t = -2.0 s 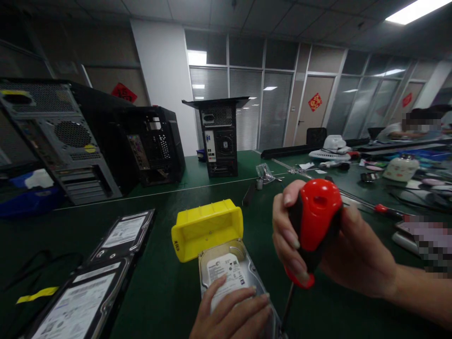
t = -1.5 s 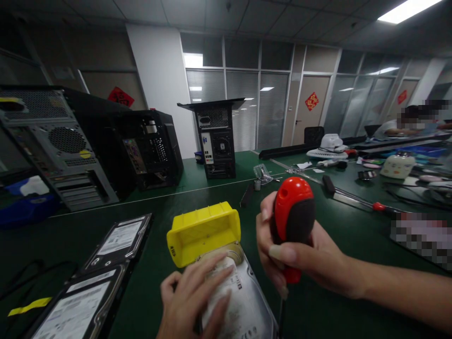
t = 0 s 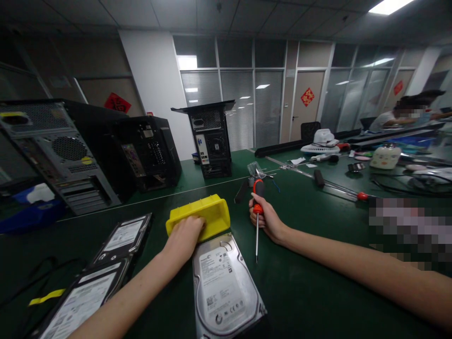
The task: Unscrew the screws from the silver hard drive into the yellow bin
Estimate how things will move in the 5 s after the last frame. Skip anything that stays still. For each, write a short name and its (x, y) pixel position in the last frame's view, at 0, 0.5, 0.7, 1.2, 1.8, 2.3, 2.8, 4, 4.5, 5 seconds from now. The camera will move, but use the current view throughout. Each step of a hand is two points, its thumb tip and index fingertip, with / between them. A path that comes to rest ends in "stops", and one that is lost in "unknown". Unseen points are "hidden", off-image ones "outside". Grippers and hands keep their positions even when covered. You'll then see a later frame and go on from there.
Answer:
left hand: (201, 225)/(204, 231) (195, 226)/(202, 229) (195, 225)/(202, 227) (230, 228)/(229, 233) (232, 230)/(235, 233) (232, 232)/(234, 234) (228, 229)/(231, 231) (226, 228)/(226, 229) (236, 228)/(239, 230) (238, 227)/(236, 233)

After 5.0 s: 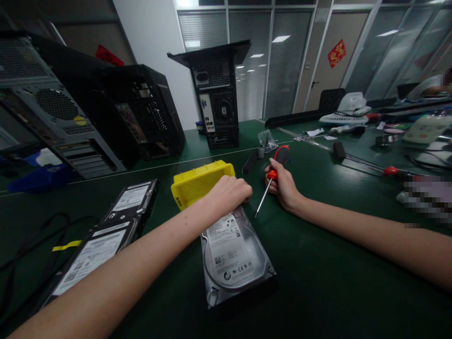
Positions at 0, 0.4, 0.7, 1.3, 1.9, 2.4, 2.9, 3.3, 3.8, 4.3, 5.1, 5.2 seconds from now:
red and black screwdriver: (273, 174) (271, 175) (272, 174) (271, 175) (271, 175) (271, 175) (272, 175) (277, 149) (255, 158) (254, 157) (252, 157) (249, 157)
left hand: (246, 196)/(244, 201) (246, 195)/(244, 201) (235, 192)/(233, 197) (218, 199)/(221, 201) (222, 198)/(224, 199) (233, 200)/(233, 203) (233, 202)/(237, 204) stops
right hand: (269, 158)/(269, 170) (268, 158)/(268, 171) (269, 159)/(268, 171) (268, 159)/(267, 171) (268, 160)/(267, 171) (268, 159)/(268, 171) (272, 157)/(267, 169) (276, 133)/(271, 143) (249, 150)/(247, 151) (249, 147)/(248, 149) (244, 150)/(245, 150) (240, 150)/(242, 150)

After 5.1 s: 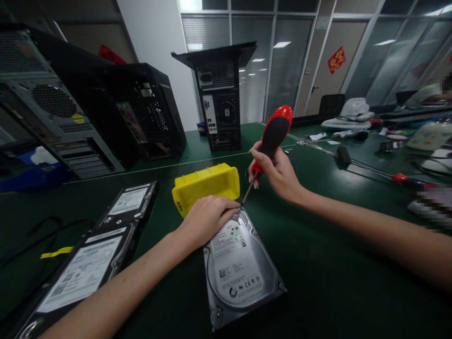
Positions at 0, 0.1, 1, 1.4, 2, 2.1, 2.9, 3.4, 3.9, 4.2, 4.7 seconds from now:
red and black screwdriver: (261, 161) (258, 161) (257, 159) (257, 159) (256, 159) (257, 159) (251, 156) (246, 156) (239, 156) (236, 156) (240, 155)
right hand: (253, 153)/(253, 153) (249, 153)/(250, 153) (245, 155)/(245, 154) (246, 155)/(246, 154) (244, 155)/(245, 155) (244, 156)/(245, 155) (241, 153)/(239, 154) (234, 152)/(242, 138) (226, 151)/(225, 136) (226, 145)/(225, 138) (228, 142)/(223, 138)

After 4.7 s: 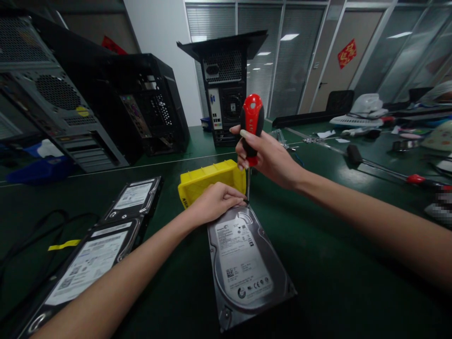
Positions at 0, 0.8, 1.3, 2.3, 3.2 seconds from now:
red and black screwdriver: (251, 152) (245, 152) (249, 151) (248, 154) (246, 161)
silver hard drive: (246, 266) (246, 266) (246, 266) (248, 269) (252, 282)
left hand: (243, 201)/(248, 200) (241, 202)/(244, 201) (242, 202)/(245, 201) (238, 200)/(235, 211) (249, 292)/(240, 226)
right hand: (239, 137)/(232, 133) (236, 143)/(229, 141) (240, 136)/(235, 141) (233, 153)/(239, 147) (227, 166)/(230, 154)

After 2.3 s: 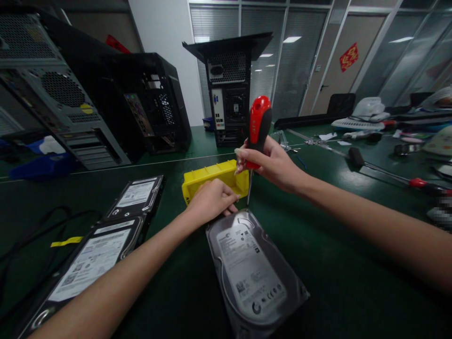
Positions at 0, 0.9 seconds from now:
silver hard drive: (251, 269) (255, 281)
left hand: (241, 200)/(238, 211) (251, 291)/(243, 225)
right hand: (239, 153)/(244, 147) (233, 165)/(236, 153)

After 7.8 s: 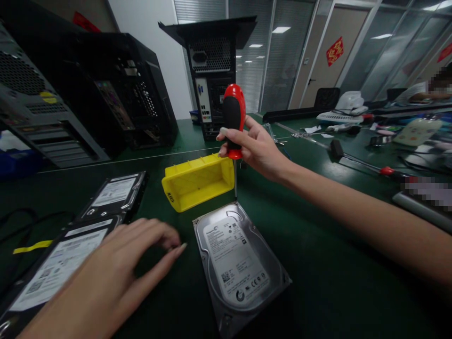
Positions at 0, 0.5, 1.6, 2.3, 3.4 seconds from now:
right hand: (225, 131)/(231, 123) (224, 132)/(233, 121) (221, 138)/(229, 122) (226, 131)/(221, 131) (228, 129)/(219, 136)

